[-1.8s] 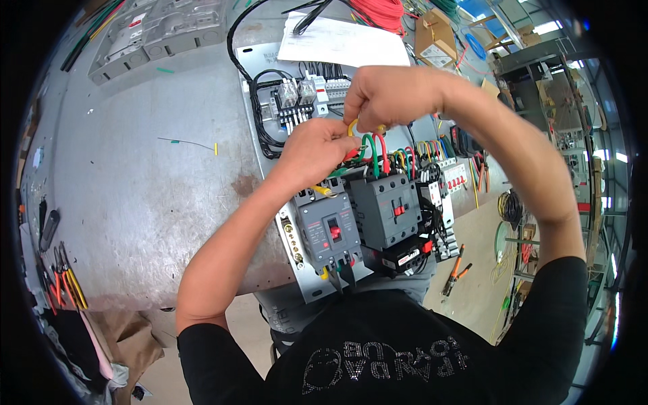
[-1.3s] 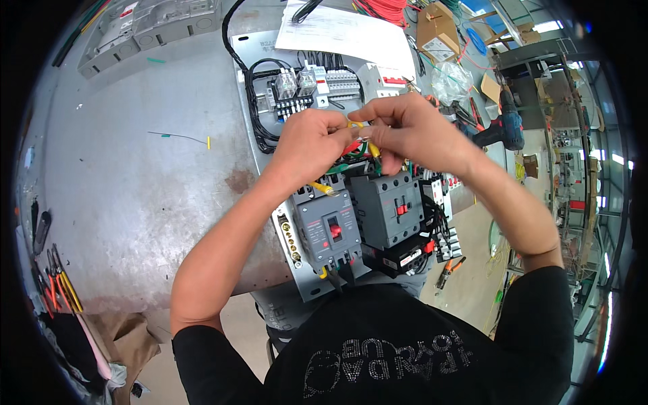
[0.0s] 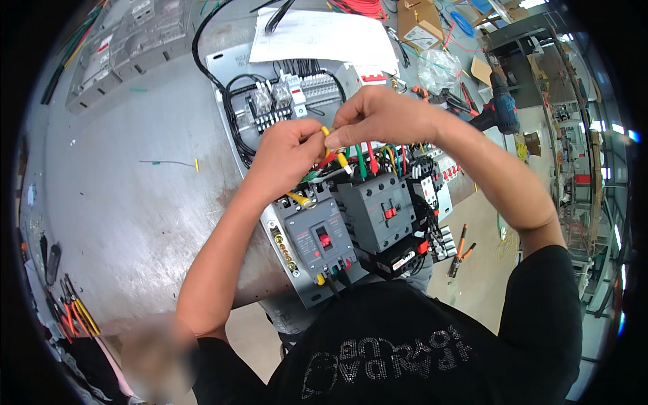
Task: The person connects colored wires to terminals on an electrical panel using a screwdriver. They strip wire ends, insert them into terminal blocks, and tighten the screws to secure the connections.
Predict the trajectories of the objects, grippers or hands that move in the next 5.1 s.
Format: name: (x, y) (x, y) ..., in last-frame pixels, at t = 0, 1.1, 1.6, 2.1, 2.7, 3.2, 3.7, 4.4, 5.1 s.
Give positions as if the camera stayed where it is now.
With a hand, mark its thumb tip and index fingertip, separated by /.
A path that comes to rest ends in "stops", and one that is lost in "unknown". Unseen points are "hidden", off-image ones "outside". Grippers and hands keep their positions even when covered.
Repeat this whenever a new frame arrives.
short yellow looped wire: (333, 145) (345, 144) (336, 146) (336, 156) (336, 155) (332, 161) (333, 164) (327, 156) (336, 165)
left hand: (321, 137)/(319, 152) (340, 130)/(345, 135) (347, 153)/(343, 147) (343, 173)/(338, 149) (346, 170)/(339, 150) (342, 179)/(333, 154) (337, 187)/(334, 154) (345, 175)/(330, 151) (333, 189)/(338, 149)
right hand: (332, 145)/(347, 144) (347, 150)/(357, 162) (427, 142)/(415, 139) (438, 161)/(428, 156) (440, 153)/(428, 149) (433, 150)/(423, 147) (443, 150)/(432, 147) (427, 110)/(425, 90) (423, 101)/(420, 88)

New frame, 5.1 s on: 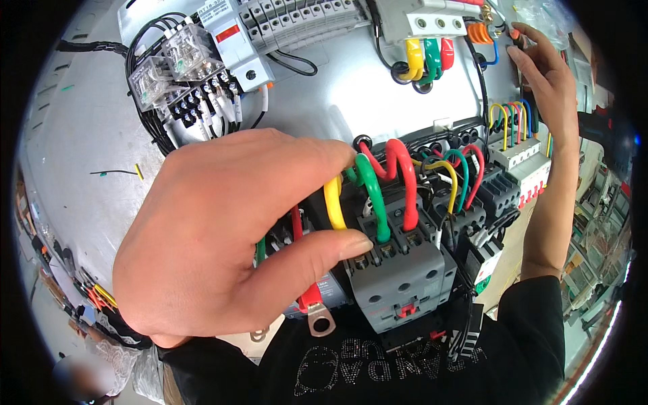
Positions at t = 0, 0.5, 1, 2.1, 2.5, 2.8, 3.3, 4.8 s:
short yellow looped wire: (333, 200) (340, 188) (355, 208) (353, 174) (351, 167) (349, 174) (339, 188) (353, 149)
left hand: (321, 249)/(343, 163) (347, 230)/(336, 170) (363, 195)/(310, 186) (366, 164)/(333, 163) (362, 160)/(333, 160) (367, 162)/(323, 166) (362, 180)/(338, 157) (378, 134)/(327, 154)

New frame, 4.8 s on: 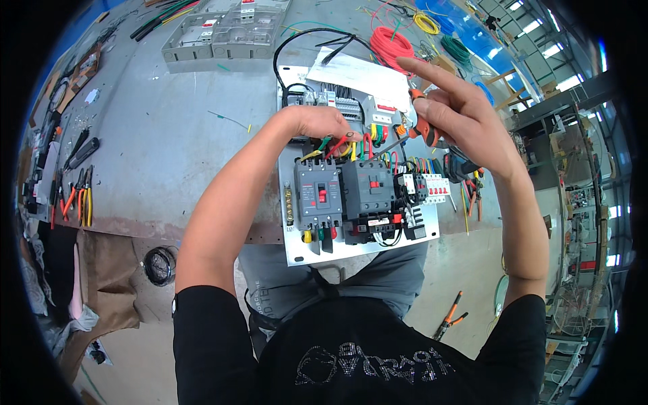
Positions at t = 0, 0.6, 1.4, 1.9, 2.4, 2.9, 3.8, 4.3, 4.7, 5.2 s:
orange and black T-handle screwdriver: (415, 130) (416, 128) (429, 131) (430, 132) (431, 133) (427, 127) (415, 137) (424, 125) (414, 111) (418, 115)
left hand: (363, 141)/(342, 153) (360, 139)/(341, 152) (355, 140)/(344, 151) (353, 137)/(340, 150) (350, 135)/(344, 146) (354, 136)/(339, 150) (353, 136)/(340, 148) (349, 139)/(343, 146) (348, 138)/(344, 145) (352, 135)/(350, 140)
right hand: (419, 109)/(403, 88) (413, 115)/(407, 89) (414, 100)/(396, 92) (405, 121)/(415, 108) (426, 142)/(396, 121) (405, 97)/(389, 87) (405, 119)/(423, 117) (414, 152)/(362, 131) (391, 123)/(370, 127) (392, 120)/(359, 117)

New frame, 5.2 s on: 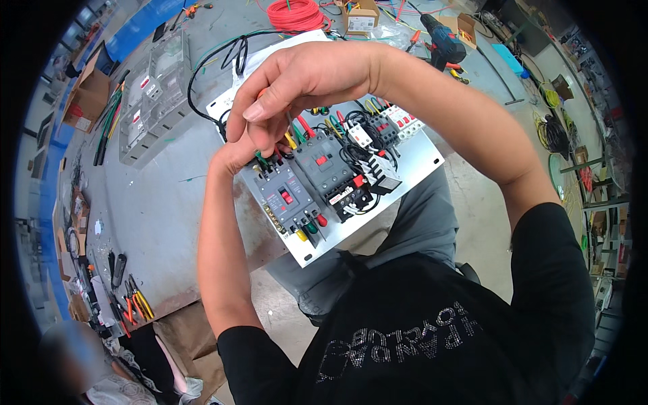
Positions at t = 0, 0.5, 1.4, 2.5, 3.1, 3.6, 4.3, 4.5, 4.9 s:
short yellow looped wire: (290, 140) (290, 139) hidden (289, 135) (297, 136) (307, 142) (307, 144) (300, 138) (300, 138)
orange and black T-handle screwdriver: (265, 96) hidden hidden hidden (359, 79) stops
left hand: (283, 128)/(288, 132) (285, 126)/(291, 133) (277, 125)/(283, 129) (289, 136)/(292, 140) (293, 134)/(299, 135) (292, 129)/(299, 132) (294, 129)/(301, 133) (288, 138)/(298, 136) (296, 145)/(296, 152)
right hand: (246, 122)/(233, 137) (240, 107)/(228, 116) (238, 80)/(237, 73) (341, 51)/(344, 49) (296, 133)/(304, 112) (296, 138)/(309, 118) (299, 138)/(308, 128) (294, 135)/(298, 124) (293, 137)/(295, 134)

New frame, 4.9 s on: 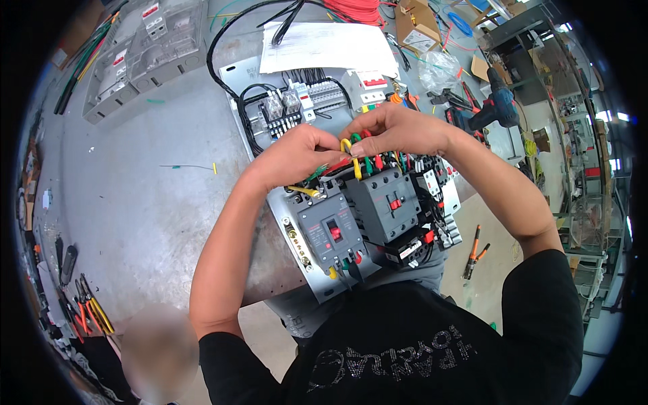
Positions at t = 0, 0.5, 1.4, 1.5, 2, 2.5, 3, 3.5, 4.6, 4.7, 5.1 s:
short yellow looped wire: (350, 154) (355, 153) (353, 152) (353, 152) (352, 152) (343, 145) (333, 150) (330, 143) (341, 146) stops
orange and black T-handle screwdriver: (411, 101) (411, 101) (411, 101) (411, 101) (411, 101) (411, 101) (411, 101) (411, 101) (524, 105) (527, 138) (484, 154)
left hand: (341, 159)/(334, 165) (344, 151)/(338, 161) (337, 171)/(334, 169) (337, 171)/(336, 166) (340, 162)/(334, 162) (338, 160)/(334, 162) (345, 155)/(343, 145) (341, 150)/(341, 139) (355, 161)/(350, 155) stops
right hand: (353, 154)/(343, 146) (356, 157)/(348, 147) (352, 150)/(350, 145) (352, 149)/(350, 143) (349, 142)/(345, 140) (352, 134)/(343, 131) (466, 138)/(461, 137) (440, 134)/(435, 120) (550, 95)/(530, 93) (544, 128)/(531, 119) (472, 189)/(483, 153)

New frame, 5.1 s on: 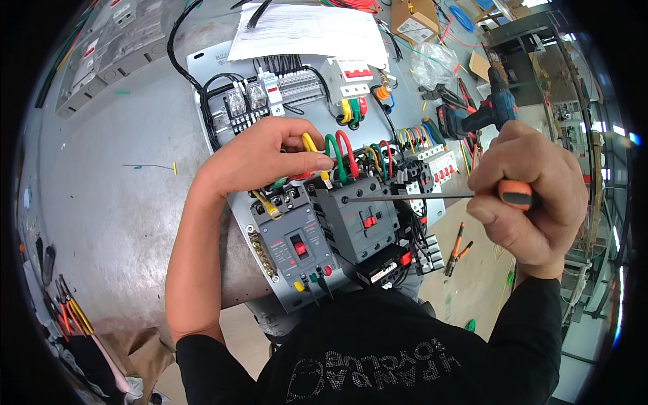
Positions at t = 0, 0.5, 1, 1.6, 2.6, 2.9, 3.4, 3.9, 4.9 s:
short yellow looped wire: (311, 146) (310, 145) (310, 145) (311, 144) (318, 143) (318, 145) (319, 145) (324, 157) (319, 145)
orange and black T-handle screwdriver: (486, 194) (383, 209) (458, 200) (453, 215) (448, 209) (453, 198) (446, 202) (443, 195) (452, 200)
left hand: (327, 165)/(324, 156) (324, 164)/(324, 155) (324, 166)/(322, 156) (331, 162)/(322, 159) (334, 165)/(328, 150) (338, 165)/(322, 162) (335, 168)/(333, 153) (329, 132)/(315, 161) (329, 163)/(321, 164)
right hand: (462, 227)/(483, 182) (404, 285)/(422, 217) (425, 299)/(438, 123) (468, 262)/(472, 114) (482, 277)/(499, 206) (482, 246)/(484, 169) (481, 267)/(466, 226) (486, 261)/(473, 224) (481, 251)/(482, 189)

